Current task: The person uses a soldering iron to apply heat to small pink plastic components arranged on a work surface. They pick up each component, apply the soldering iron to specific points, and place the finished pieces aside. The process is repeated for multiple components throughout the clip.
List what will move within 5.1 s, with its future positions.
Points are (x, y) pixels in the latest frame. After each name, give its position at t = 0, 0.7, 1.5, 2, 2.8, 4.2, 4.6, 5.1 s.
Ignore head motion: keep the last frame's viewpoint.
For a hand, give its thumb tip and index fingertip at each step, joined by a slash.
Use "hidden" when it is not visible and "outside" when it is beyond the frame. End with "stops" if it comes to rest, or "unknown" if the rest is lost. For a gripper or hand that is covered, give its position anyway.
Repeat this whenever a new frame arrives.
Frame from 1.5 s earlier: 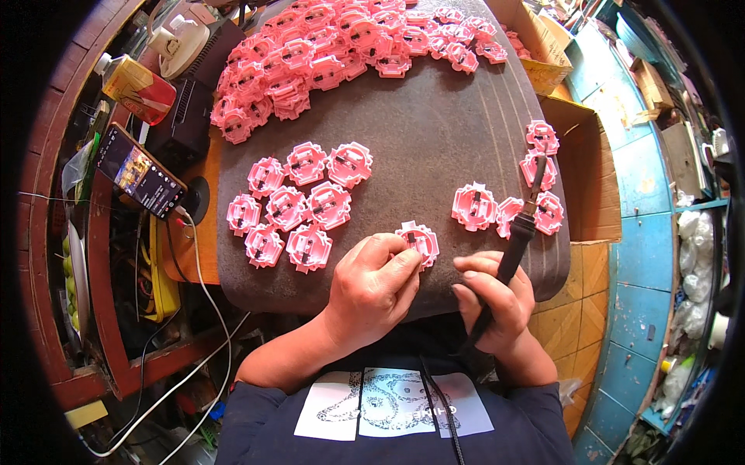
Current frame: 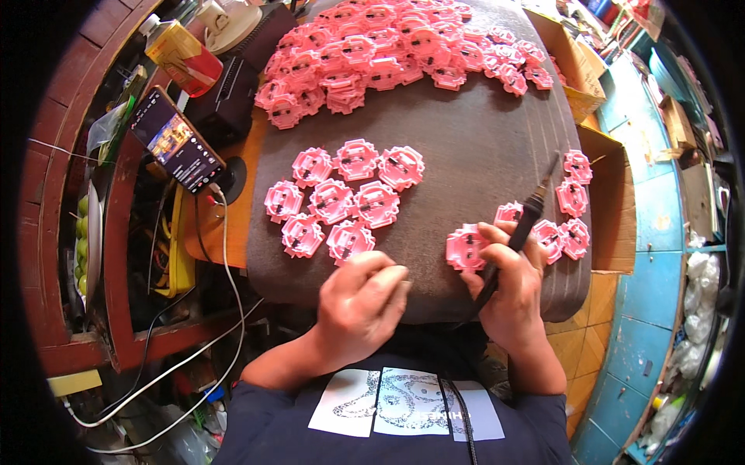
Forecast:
black soldering iron: (531, 210) (519, 240) (519, 233) (526, 262) (529, 253) (482, 324) stops
pink plastic component: (467, 248) (486, 237) stops
pink plastic component: (350, 243) (417, 273) (437, 257) (434, 256) (435, 257) hidden (436, 255) (437, 254)
left hand: (402, 282)/(405, 268) (424, 303)/(410, 287) (431, 294)/(444, 272) (436, 280)/(443, 267) (433, 281)/(438, 270) unknown
right hand: (465, 270)/(485, 252) (447, 291)/(461, 287) (445, 282)/(459, 273) (446, 293)/(457, 298) (452, 305)/(472, 297) (487, 359)/(497, 346) stops

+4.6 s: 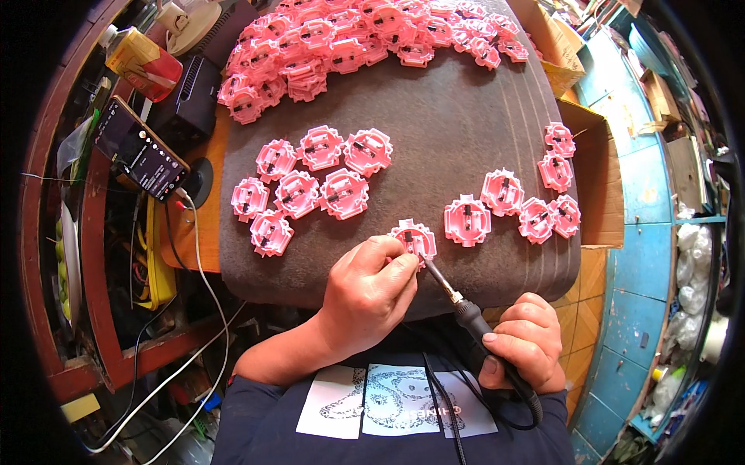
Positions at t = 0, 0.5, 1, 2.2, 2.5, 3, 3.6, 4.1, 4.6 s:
black soldering iron: (468, 313) (467, 311) (492, 274) (520, 231) (520, 232) (492, 216) (498, 186) (471, 214) (473, 217)
pink plastic component: (413, 242) (414, 241) (413, 243) (413, 243) (412, 244) (409, 246) (450, 218) stops
pink plastic component: (343, 193) (343, 193) (343, 193) (343, 193) (343, 193) (343, 193) (365, 224) (391, 239) (402, 240)
pink plastic component: (502, 192) (502, 192) (502, 192) (502, 192) (502, 192) (502, 192) (519, 179) (518, 172) (518, 172)
left hand: (410, 271)/(416, 261) (411, 271)/(417, 259) (410, 271)/(417, 259) (413, 271)/(419, 258) (414, 271)/(418, 259) (400, 266)/(402, 249) (374, 258)/(383, 241) (395, 271)/(400, 257) (389, 277)/(400, 261)
right hand: (480, 347)/(487, 335) (481, 347)/(489, 333) (477, 331)/(501, 303) (445, 283)/(459, 280) (445, 281)/(459, 279) (412, 279)/(429, 263) (445, 250)/(442, 225) (420, 280)/(412, 260) (419, 285)/(412, 266)

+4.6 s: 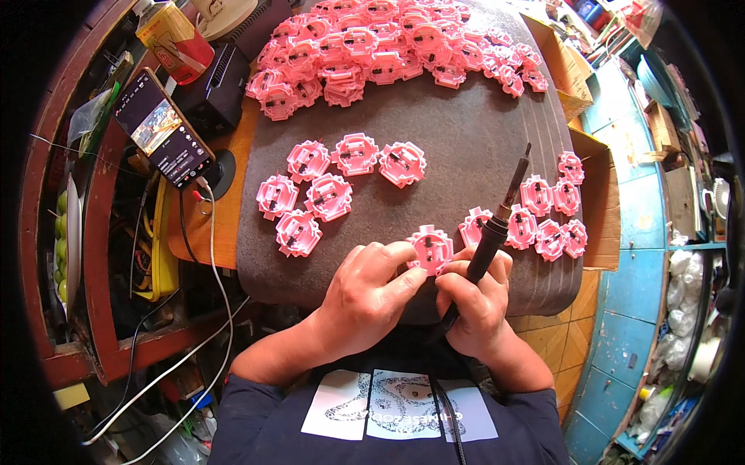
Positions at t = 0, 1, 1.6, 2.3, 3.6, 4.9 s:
black soldering iron: (494, 232) (505, 250) (500, 259) (470, 321) (500, 265) (471, 201)
left hand: (409, 285)/(424, 269) (421, 270)/(426, 261) (417, 270)/(420, 264) (417, 269)/(419, 265) (417, 269)/(419, 265) (423, 276)/(422, 266)
right hand: (437, 294)/(436, 275) (431, 302)/(437, 288) (465, 363)/(497, 299) (470, 356)/(475, 343) (478, 312)/(488, 303) (439, 270)/(431, 251)

